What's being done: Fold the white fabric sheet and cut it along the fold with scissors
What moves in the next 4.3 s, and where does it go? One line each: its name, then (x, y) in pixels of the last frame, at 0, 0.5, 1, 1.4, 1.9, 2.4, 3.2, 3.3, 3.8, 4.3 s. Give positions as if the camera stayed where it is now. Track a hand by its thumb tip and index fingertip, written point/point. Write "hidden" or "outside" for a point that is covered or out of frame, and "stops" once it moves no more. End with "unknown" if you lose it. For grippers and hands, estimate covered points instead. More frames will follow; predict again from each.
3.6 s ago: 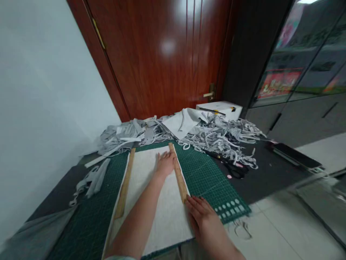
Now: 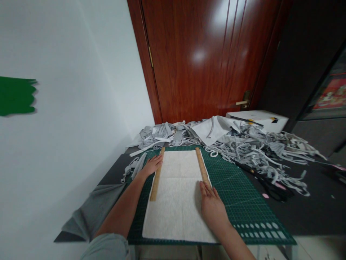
left hand: (161, 162)/(163, 157) (161, 162)/(164, 156) (175, 168)/(167, 162) (175, 167)/(167, 162) (162, 181)/(166, 164) (162, 182)/(166, 165) (160, 181)/(164, 169) stops

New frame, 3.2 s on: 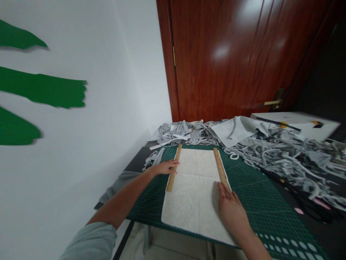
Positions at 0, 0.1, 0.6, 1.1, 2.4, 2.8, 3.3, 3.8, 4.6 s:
small pink tailor's chalk: (298, 211) (298, 211) (298, 211) (298, 211) (298, 211) (298, 211) (298, 211) (291, 201) (279, 185)
right hand: (227, 200)/(218, 185) (228, 200)/(219, 185) (227, 199)/(219, 184) (228, 199)/(218, 184) (226, 198)/(218, 181) (225, 198)/(217, 181) (222, 195)/(217, 179) (288, 206)/(273, 190) (280, 190)/(273, 188)

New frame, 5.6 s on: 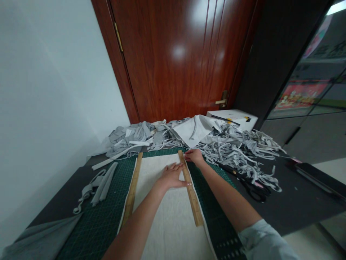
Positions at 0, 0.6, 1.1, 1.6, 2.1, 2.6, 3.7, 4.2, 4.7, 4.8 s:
small pink tailor's chalk: (185, 156) hidden hidden hidden hidden hidden (189, 169) (188, 165) (190, 171) (190, 171)

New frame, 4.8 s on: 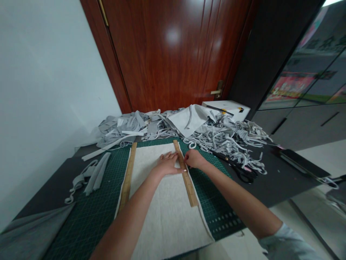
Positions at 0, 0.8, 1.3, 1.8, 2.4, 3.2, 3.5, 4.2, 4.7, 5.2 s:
wooden ruler: (184, 170) (184, 171) (184, 170) (184, 170) (184, 170) (184, 172) (183, 171) (184, 173) (189, 187) (190, 194)
small pink tailor's chalk: (185, 159) (186, 163) (190, 174) (192, 181) (204, 195) (210, 168) stops
left hand: (184, 170)/(180, 155) (185, 171)/(180, 154) (184, 173)/(181, 154) (185, 174)/(181, 154) (185, 174)/(181, 154) (184, 174)/(179, 153) (184, 174)/(179, 153) (185, 173)/(183, 155) (191, 193)/(187, 166) unknown
right hand: (182, 162)/(183, 161) (182, 162)/(184, 164) (192, 177)/(189, 179) (195, 184)/(191, 185) (207, 199)/(202, 197) (189, 170)/(183, 161) stops

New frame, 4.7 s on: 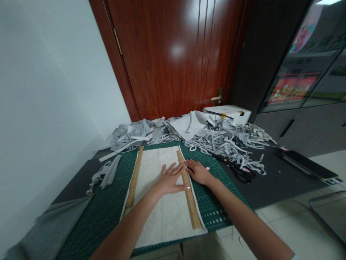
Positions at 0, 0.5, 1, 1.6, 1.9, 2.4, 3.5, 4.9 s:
wooden ruler: (187, 185) (188, 191) (189, 198) stops
small pink tailor's chalk: (208, 168) (208, 168) (208, 168) (208, 168) (208, 168) (208, 168) (208, 167) (188, 185)
right hand: (187, 170)/(184, 162) (187, 169)/(183, 162) (187, 182)/(184, 172) (196, 186)/(189, 178) (196, 186)/(189, 178) (197, 186)/(190, 180) (208, 168)/(208, 166) (188, 186)/(186, 187)

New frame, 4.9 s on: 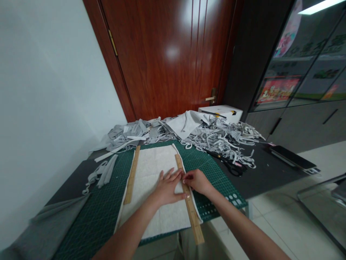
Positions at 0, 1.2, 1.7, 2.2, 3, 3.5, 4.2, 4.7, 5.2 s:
wooden ruler: (187, 192) hidden (187, 192) (187, 191) (187, 192) (186, 190) (186, 188) (188, 190) (193, 184)
small pink tailor's chalk: (184, 180) (187, 176) (190, 188) (196, 207) (207, 205) (208, 176) stops
right hand: (185, 181)/(182, 182) (189, 175)/(187, 177) (193, 186)/(190, 189) (201, 207)/(196, 211) (209, 204)/(206, 208) (210, 175)/(207, 175) (193, 216)/(184, 206) (197, 220)/(191, 206) (214, 210)/(206, 200)

